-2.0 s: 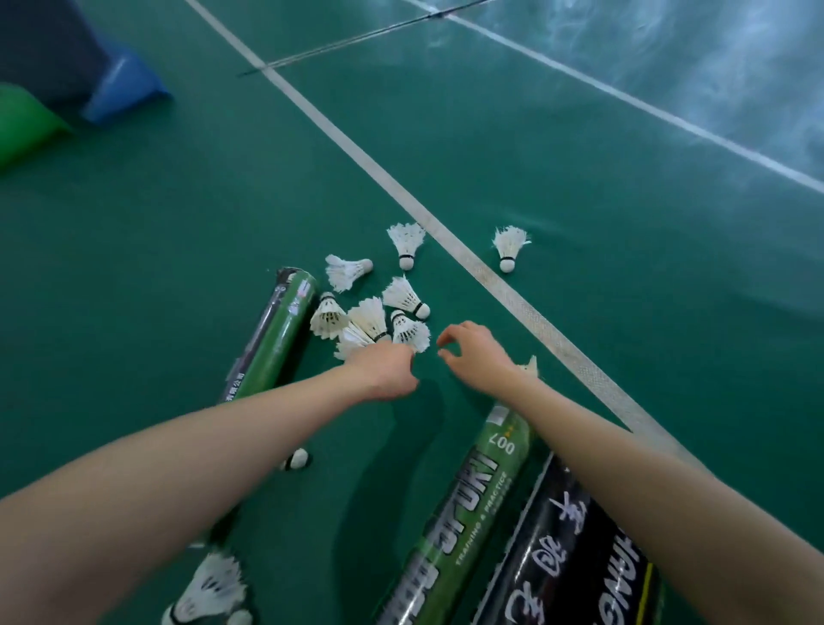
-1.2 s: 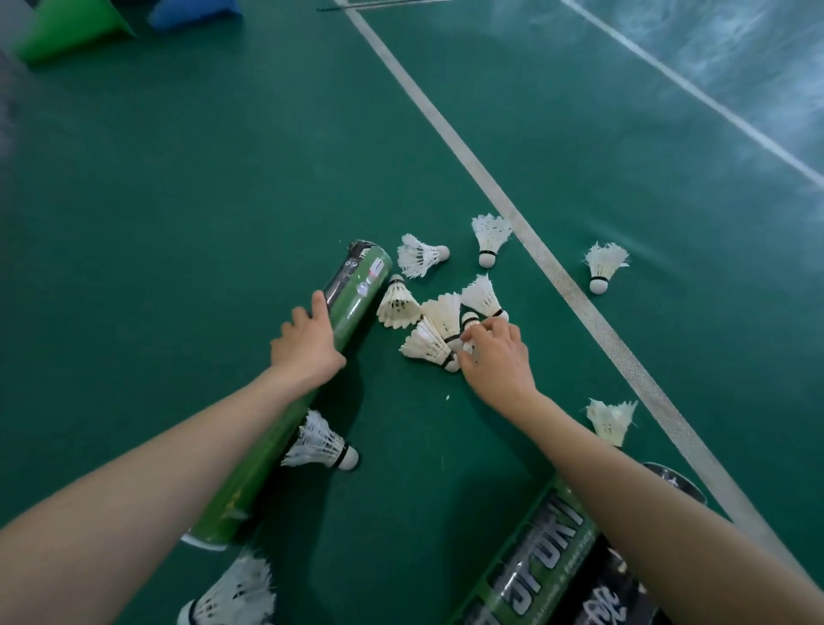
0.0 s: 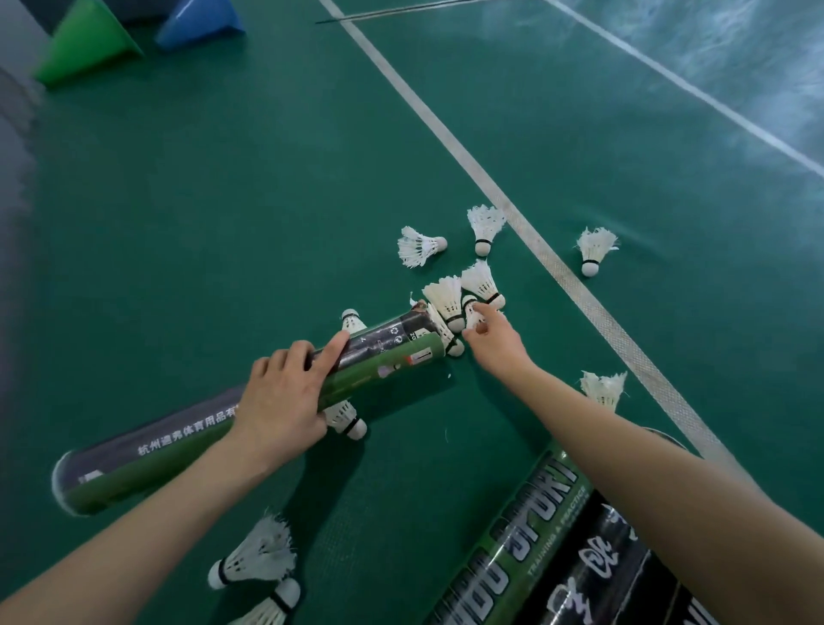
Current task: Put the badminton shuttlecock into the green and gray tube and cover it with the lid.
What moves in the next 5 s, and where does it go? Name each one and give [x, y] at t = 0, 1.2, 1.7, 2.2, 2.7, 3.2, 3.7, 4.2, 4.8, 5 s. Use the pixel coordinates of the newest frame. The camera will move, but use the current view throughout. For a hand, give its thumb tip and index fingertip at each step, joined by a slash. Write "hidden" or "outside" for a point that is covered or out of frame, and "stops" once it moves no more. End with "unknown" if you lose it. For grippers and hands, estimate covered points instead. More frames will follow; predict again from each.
green and gray tube: [251, 412] [247, 417] [230, 431] [268, 436] [275, 427] [273, 404] [265, 437] [283, 455] [264, 407] [239, 434]
white shuttlecock: [447, 339] [438, 334] [443, 347] [464, 334] hidden hidden hidden hidden hidden hidden
white shuttlecock: [483, 283] [483, 283] [483, 283] [483, 283] [483, 283] [469, 287] [501, 311] hidden hidden hidden
white shuttlecock: [445, 300] [445, 300] [445, 300] [445, 300] [445, 300] [445, 300] [445, 300] [445, 300] [408, 335] [422, 322]
left hand: [326, 398]/[341, 320] [308, 415]/[323, 335] [289, 445]/[310, 358] [324, 446]/[349, 360] [353, 410]/[362, 330] [350, 390]/[357, 311] [363, 408]/[364, 330] [364, 431]/[365, 344] [307, 411]/[291, 327] [310, 417]/[298, 330]
right hand: [469, 326]/[475, 301] [459, 341]/[437, 314] [458, 351]/[446, 341] [472, 330]/[479, 336] [461, 304]/[448, 308] [482, 305]/[464, 267] [504, 297]/[513, 307] [469, 296]/[442, 306] [426, 348]/[400, 313] [430, 333]/[431, 319]

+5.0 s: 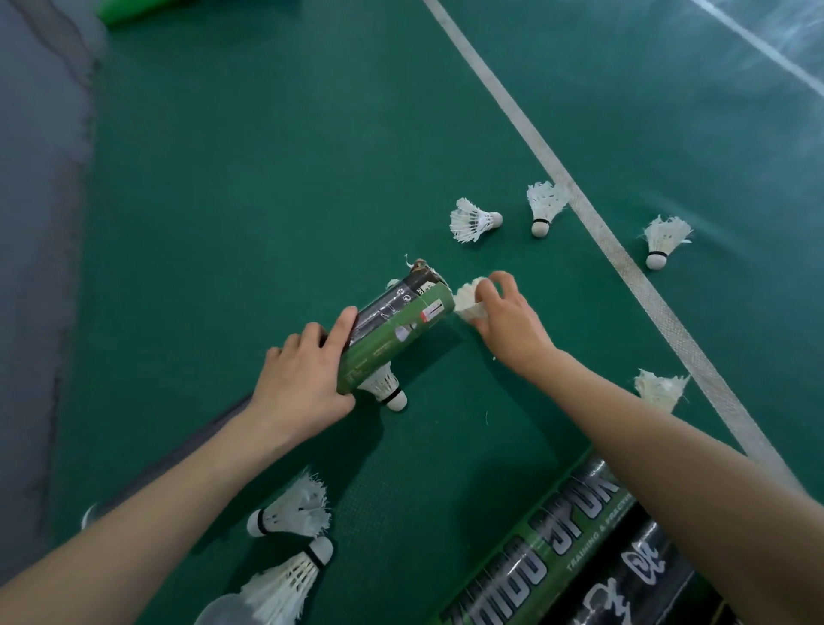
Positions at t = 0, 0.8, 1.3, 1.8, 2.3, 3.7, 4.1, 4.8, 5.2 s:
green and gray tube: [290, 393] [313, 415] [270, 387] [228, 388] [274, 387] [210, 394] [256, 416] [263, 448] [224, 444]
white shuttlecock: [471, 300] [523, 305] hidden hidden hidden hidden hidden hidden hidden
white shuttlecock: [393, 285] [393, 285] [393, 285] [397, 298] [552, 276] hidden hidden hidden hidden
white shuttlecock: [385, 387] [385, 387] [385, 387] [385, 387] [385, 387] [378, 380] [491, 311] hidden hidden
left hand: [355, 384]/[351, 295] [404, 400]/[408, 309] [338, 370]/[332, 280] [298, 373]/[290, 288] [362, 375]/[373, 288] [288, 377]/[281, 284] [338, 410]/[346, 317] [343, 444]/[355, 350] [287, 446]/[287, 349]
right hand: [480, 312]/[483, 298] [525, 275]/[507, 276] [451, 292]/[447, 284] [424, 292]/[423, 281] [544, 267]/[559, 232] [388, 392]/[376, 358] [487, 306]/[492, 315] [433, 329]/[424, 311] [381, 376]/[407, 322]

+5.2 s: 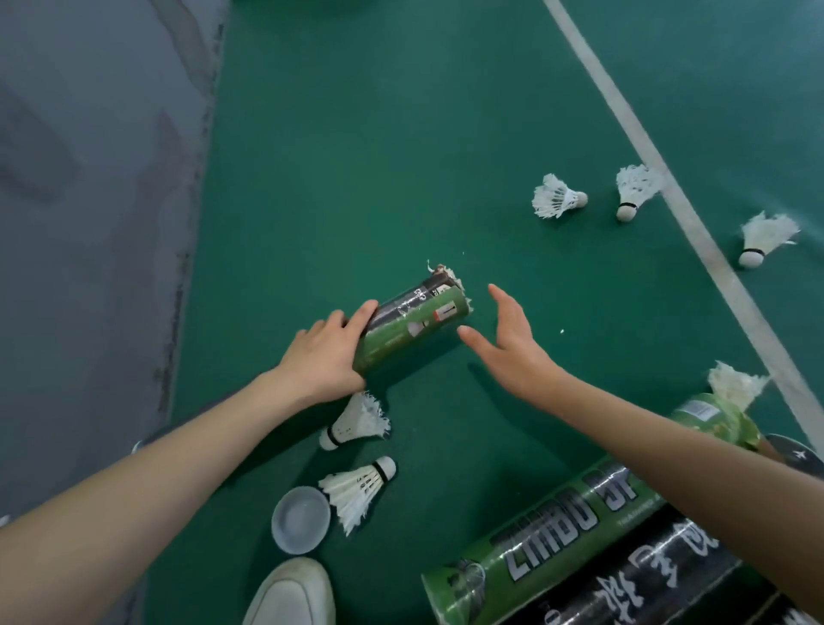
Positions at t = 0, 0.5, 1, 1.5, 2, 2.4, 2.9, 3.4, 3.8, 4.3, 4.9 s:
green and gray tube: [315, 365] [276, 371] [313, 364] [379, 364] [371, 371] [343, 387] [321, 377] [310, 372] [336, 377] [334, 380] [307, 388]
white shuttlecock: [357, 420] [345, 423] [467, 372] [571, 290] [551, 301] hidden hidden hidden hidden hidden hidden
white shuttlecock: [358, 490] [358, 490] [358, 490] [358, 490] [358, 490] [358, 490] [358, 490] [416, 421] [555, 315] [509, 305] hidden
left hand: [365, 377]/[376, 292] [317, 389]/[318, 303] [350, 382]/[358, 295] [425, 380]/[446, 293] [421, 386]/[440, 296] [408, 397]/[433, 312] [369, 386]/[401, 311] [359, 378]/[388, 304] [389, 392]/[409, 309] [391, 402]/[407, 311] [376, 407]/[396, 320]
right hand: [460, 326]/[488, 283] [354, 427]/[332, 382] [453, 362]/[457, 356] [577, 281]/[585, 255] [570, 275]/[550, 268] [522, 311]/[508, 304] [396, 482]/[358, 442] [407, 428]/[405, 404] [567, 298]/[570, 319] [511, 301]/[506, 272] [473, 315]/[472, 305]

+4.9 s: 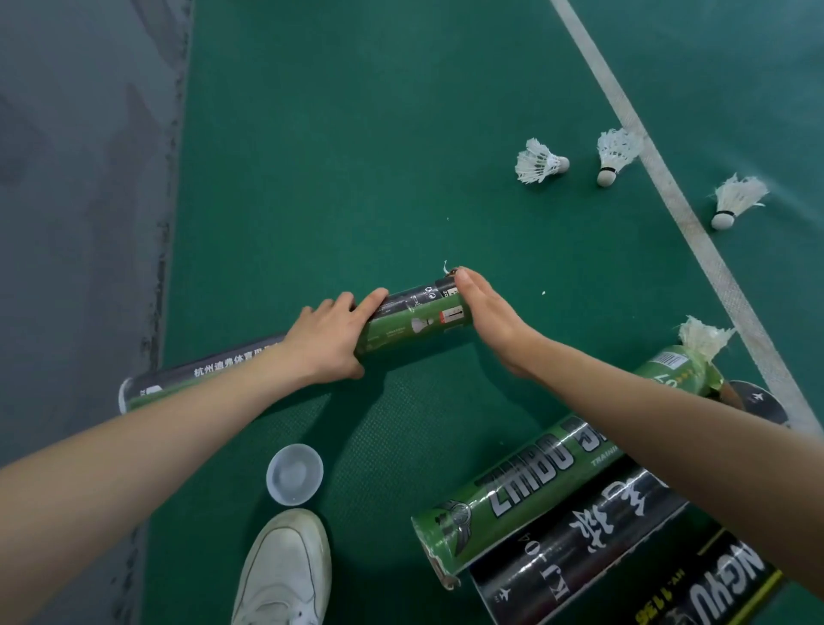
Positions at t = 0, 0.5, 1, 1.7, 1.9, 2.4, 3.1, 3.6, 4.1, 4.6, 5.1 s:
green and gray tube: [296, 348] [276, 345] [283, 342] [417, 253] [418, 246] [403, 254] [417, 286] [464, 285] [461, 282] [513, 241] [516, 237]
translucent round plastic lid: [295, 474] [295, 474] [383, 402] [570, 292] stops
white shuttlecock: [539, 162] [539, 162] [539, 162] [539, 162] [539, 162] [548, 174] [610, 218] [647, 204] hidden hidden hidden
left hand: [365, 366]/[383, 281] [327, 357]/[344, 276] [333, 353]/[351, 275] [454, 265]/[461, 189] [451, 263]/[453, 191] [451, 263]/[450, 193] [475, 295]/[491, 213] [520, 297]/[547, 206] [524, 295]/[549, 206] [547, 259]/[565, 188] [563, 251]/[583, 187]
right hand: [457, 272]/[457, 265] [348, 452]/[312, 444] [397, 421]/[393, 400] [559, 228]/[555, 201] [556, 200]/[546, 158] [573, 203]/[565, 179] [630, 210]/[630, 216] [679, 184]/[652, 169] [660, 188]/[630, 180] [682, 203]/[694, 185] [724, 209]/[756, 169]

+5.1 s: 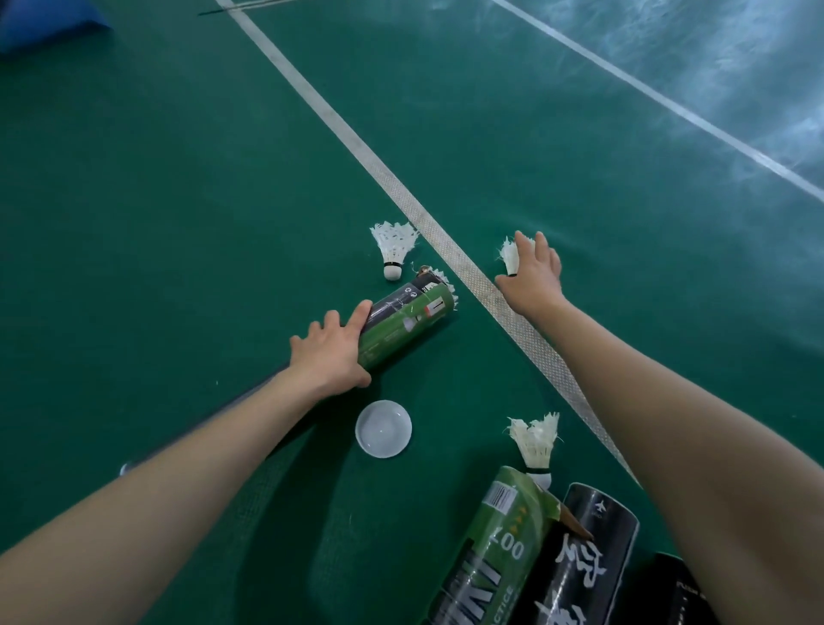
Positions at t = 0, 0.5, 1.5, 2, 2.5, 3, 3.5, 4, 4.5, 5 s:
green and gray tube: [306, 380] [315, 375] [216, 497] [183, 555] [191, 553] [215, 573] [201, 570] [214, 542] [225, 532] [253, 423]
white shuttlecock: [514, 255] [501, 276] [467, 341] [405, 364] hidden hidden hidden hidden hidden hidden
white shuttlecock: [536, 446] [536, 446] [536, 446] [536, 446] [536, 446] [516, 439] [455, 397] [401, 421] hidden hidden
left hand: [366, 378]/[365, 297] [371, 378]/[369, 299] [308, 481]/[299, 375] [279, 531]/[267, 417] [293, 525]/[280, 413] [317, 545]/[321, 438] [300, 542]/[288, 431] [293, 532]/[271, 419] [303, 518]/[283, 409] [326, 419]/[284, 329]
right hand: [508, 279]/[520, 233] [495, 291]/[523, 246] [468, 331]/[478, 362] [406, 368]/[384, 335] [402, 377]/[374, 366] [510, 430]/[515, 394] [478, 352]/[477, 362] [421, 376]/[414, 385] [397, 362]/[377, 358] [401, 318]/[408, 298]

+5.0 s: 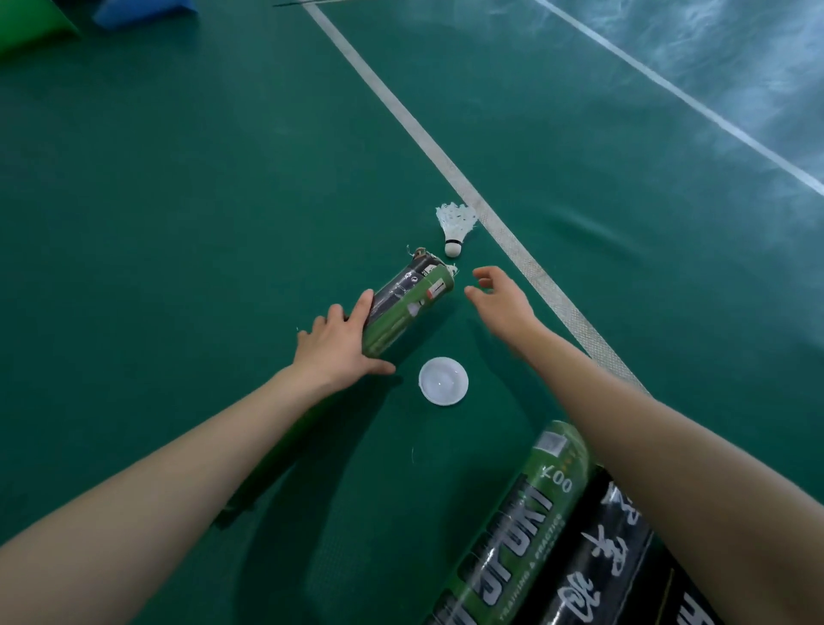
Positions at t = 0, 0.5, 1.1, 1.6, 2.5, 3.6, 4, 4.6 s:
green and gray tube: [335, 361] [345, 350] [340, 351] [314, 396] [280, 458] [271, 461] [265, 477] [218, 506]
white shuttlecock: [455, 227] [451, 222] [472, 263] [497, 298] [490, 327] [471, 355] hidden hidden
left hand: [397, 364]/[365, 284] [402, 344]/[372, 281] [398, 345]/[371, 283] [375, 398]/[349, 316] [353, 465]/[341, 359] [366, 455]/[357, 357] [368, 458]/[357, 362] [330, 472]/[315, 383]
right hand: [467, 284]/[472, 270] [462, 245]/[457, 201] [480, 256]/[483, 257] [511, 286]/[510, 282] [482, 334]/[476, 307] [510, 322]/[452, 345] [469, 315]/[426, 360] [433, 410]/[431, 358]

